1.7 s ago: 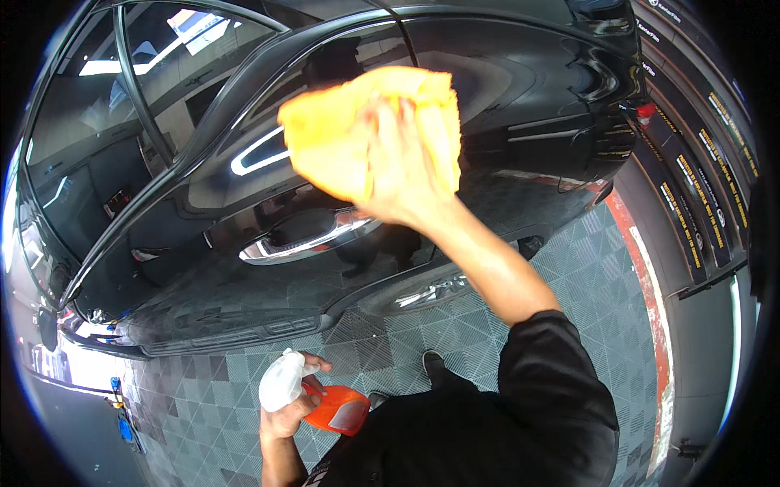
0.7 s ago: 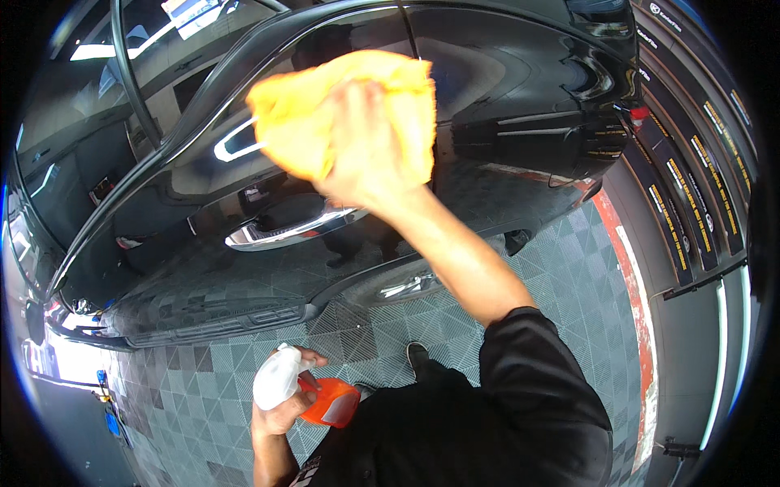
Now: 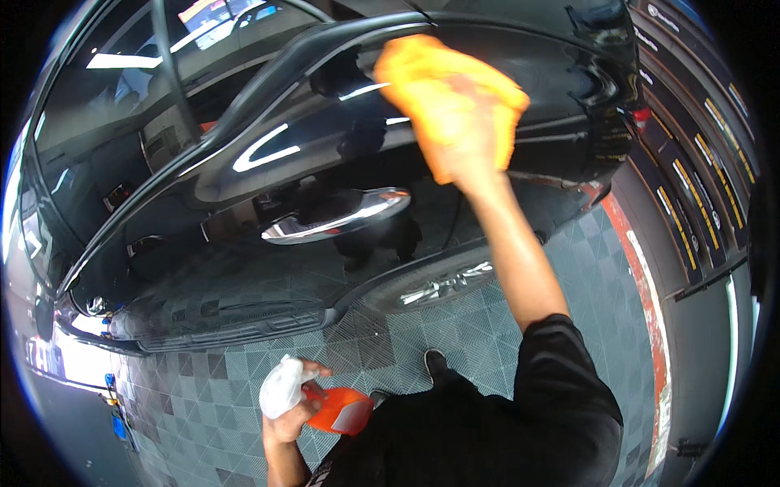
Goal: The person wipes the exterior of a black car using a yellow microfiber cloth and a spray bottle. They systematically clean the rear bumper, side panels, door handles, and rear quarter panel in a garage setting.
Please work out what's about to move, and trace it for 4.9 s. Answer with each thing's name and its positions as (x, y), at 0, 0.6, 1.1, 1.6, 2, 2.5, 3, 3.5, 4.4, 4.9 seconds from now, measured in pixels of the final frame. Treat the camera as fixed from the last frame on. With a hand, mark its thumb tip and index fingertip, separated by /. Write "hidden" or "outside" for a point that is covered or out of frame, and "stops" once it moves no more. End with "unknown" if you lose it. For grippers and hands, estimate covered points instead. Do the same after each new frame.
yellow microfiber cloth: (453, 105) (399, 93) (287, 162) (401, 122) (231, 201) (331, 159) (367, 152) (416, 141) (335, 146) (304, 158)
orange spray bottle with white trigger head: (317, 402) (255, 407) (237, 368) (197, 366) (200, 367) (214, 355) (204, 354) (191, 359) stops
left hand: (315, 409)/(311, 367) (255, 411)/(251, 377) (241, 383)/(250, 351) (199, 378)/(211, 354) (198, 381)/(214, 364) (216, 371)/(231, 350) (207, 371)/(222, 350) (196, 370)/(207, 349) (203, 371)/(218, 350) (199, 374)/(211, 350)
right hand: (426, 121)/(436, 84) (365, 109)/(376, 72) (283, 161)/(283, 137) (343, 105)/(364, 82) (211, 215)/(209, 182) (332, 150)/(350, 121) (338, 155)/(350, 125) (353, 134)/(380, 104) (308, 142)/(327, 115) (255, 163)/(279, 140)

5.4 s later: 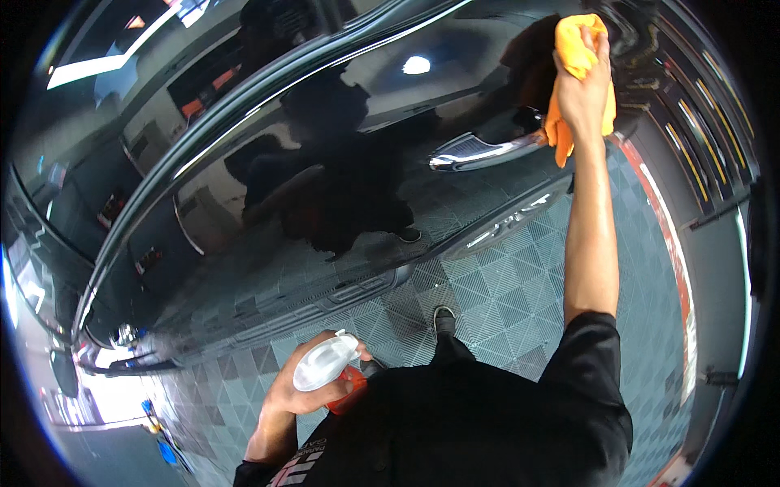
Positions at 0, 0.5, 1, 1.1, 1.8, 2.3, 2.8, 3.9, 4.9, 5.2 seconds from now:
yellow microfiber cloth: (580, 83) (419, 101) (432, 249) (457, 277) (494, 334) (423, 68) (543, 25) outside (396, 460) (243, 366)
orange spray bottle with white trigger head: (333, 371) (355, 364) (325, 337) (341, 338) (363, 360) (305, 401) (336, 384) outside outside (190, 458)
left hand: (346, 387)/(360, 351) (371, 385)/(384, 350) (340, 369)/(364, 304) (363, 368)/(388, 308) (381, 393)/(414, 356) (320, 420)/(329, 388) (357, 408)/(369, 376) outside outside (196, 474)/(205, 463)
right hand: (552, 52)/(577, 29) (372, 121)/(377, 76) (529, 193)/(453, 172) (539, 240)/(493, 189) (532, 313)/(519, 294) (357, 119)/(364, 85) (509, 50)/(516, 33) outside (402, 485)/(403, 460) (219, 364)/(250, 347)

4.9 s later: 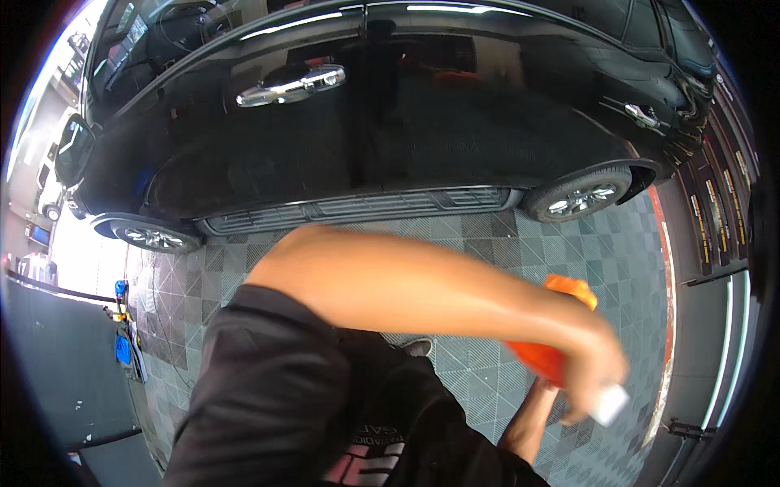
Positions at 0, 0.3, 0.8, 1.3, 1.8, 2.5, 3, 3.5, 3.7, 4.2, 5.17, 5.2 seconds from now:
yellow microfiber cloth: (570, 292) (558, 122) (420, 26) (581, 65) (575, 56) (603, 78) (412, 41) (550, 136) (496, 107) (521, 123) (480, 183) (462, 186)
orange spray bottle with white trigger head: (563, 371) (332, 266) (321, 209) (334, 210) (330, 204) (378, 209) (313, 215) (334, 215) (326, 217) (328, 217) (344, 221) (343, 222)
left hand: (556, 414)/(570, 402) (341, 294)/(360, 278) (332, 231)/(344, 217) (351, 227)/(361, 216) (342, 225)/(354, 214) (395, 228)/(400, 221) (319, 234)/(330, 226) (338, 237)/(350, 228) (329, 240)/(343, 231) (331, 241)/(345, 235) (343, 240)/(354, 240) (342, 240)/(353, 241)
right hand: (580, 315)/(568, 300) (528, 117)/(538, 125) (392, 45)/(401, 26) (549, 39)/(571, 48) (543, 29)/(548, 27) (599, 60)/(616, 58) (365, 48)/(391, 28) (551, 86)/(572, 93) (463, 91)/(487, 96) (525, 103)/(553, 113) (482, 176)/(478, 171) (461, 181)/(458, 177)

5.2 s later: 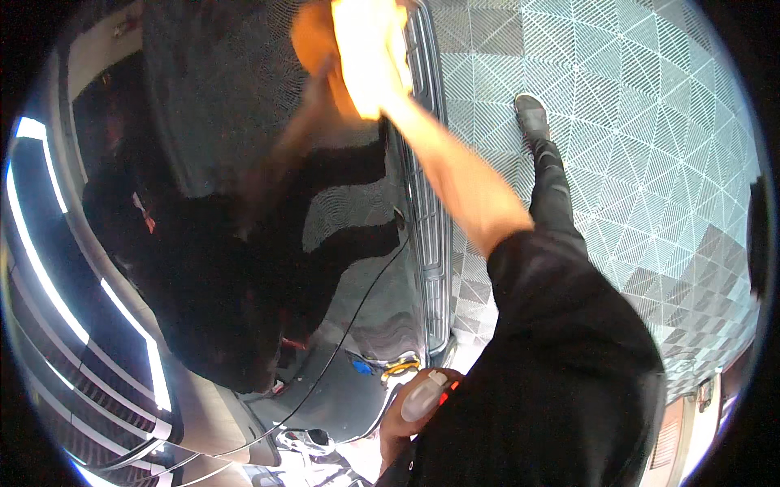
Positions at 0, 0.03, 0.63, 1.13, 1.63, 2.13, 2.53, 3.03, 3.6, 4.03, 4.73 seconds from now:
yellow microfiber cloth: (372, 55) (380, 83) (406, 33) hidden outside hidden hidden hidden hidden hidden hidden
orange spray bottle with white trigger head: (429, 397) (431, 399) (439, 356) (437, 357) (433, 242) (457, 3) outside hidden hidden hidden hidden
left hand: (451, 408)/(456, 380) (451, 409)/(456, 381) (468, 364)/(479, 329) (468, 360)/(477, 315) (497, 241)/(498, 198) (549, 19)/outside unknown
right hand: (357, 56)/(349, 55) (371, 89)/(364, 87) (390, 16)/(381, 17) unknown

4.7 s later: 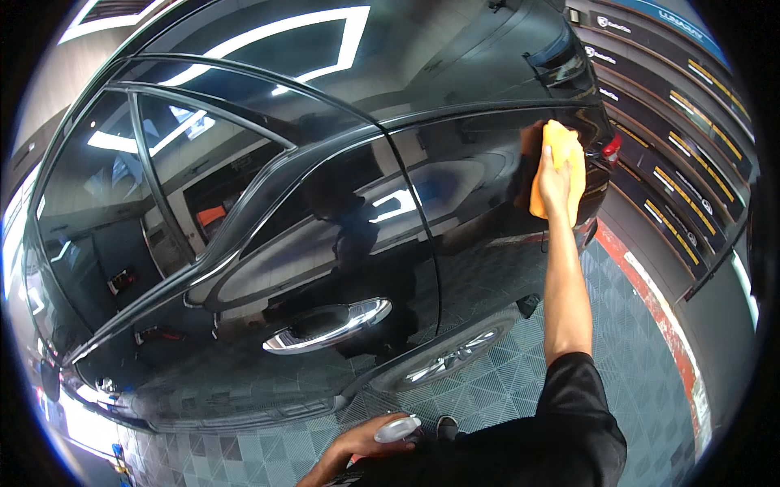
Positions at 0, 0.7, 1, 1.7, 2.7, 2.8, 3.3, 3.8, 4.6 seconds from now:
yellow microfiber cloth: (559, 170) (501, 142) (601, 132) (563, 61) (579, 60) (579, 51) (508, 60) (557, 43) (573, 55)
orange spray bottle with white trigger head: (397, 431) (462, 392) (526, 352) (541, 339) (568, 313) (559, 318) (562, 309) (566, 307) (560, 316)
left hand: (413, 445)/(414, 424) (480, 404)/(481, 390) (542, 358)/(533, 348) (557, 346)/(546, 336) (581, 317)/(570, 308) (575, 321)/(564, 314) (578, 311)/(567, 304) (579, 312)/(570, 301) (574, 320)/(566, 310)
right hand: (534, 148)/(544, 145) (483, 181)/(482, 145) (596, 115)/(590, 119) (532, 55)/(546, 39) (563, 49)/(569, 36) (558, 33)/(555, 21) (505, 67)/(491, 60) (541, 44)/(531, 37) (555, 43)/(554, 31)

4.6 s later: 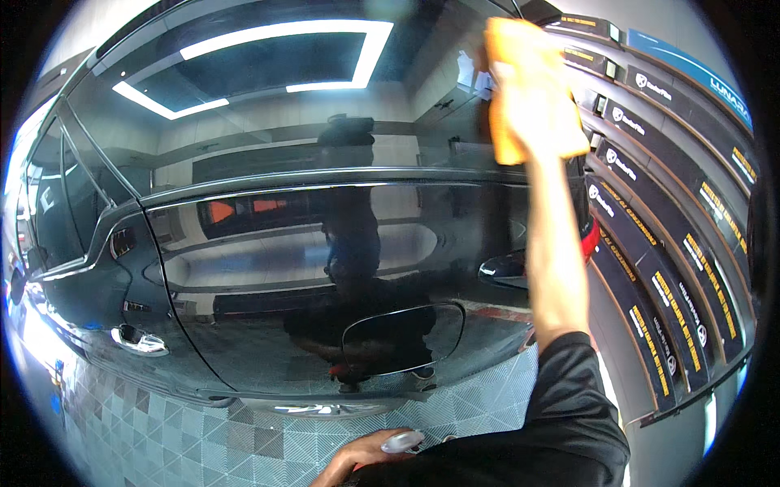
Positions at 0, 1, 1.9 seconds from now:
yellow microfiber cloth: (534, 90) (320, 21) (309, 11)
orange spray bottle with white trigger head: (401, 443) (378, 449) (373, 448)
left hand: (410, 458)/(419, 438) (384, 458)/(394, 439) (363, 465)/(387, 440)
right hand: (495, 65)/(505, 45) (272, 16)/(272, 4) (248, 8)/outside

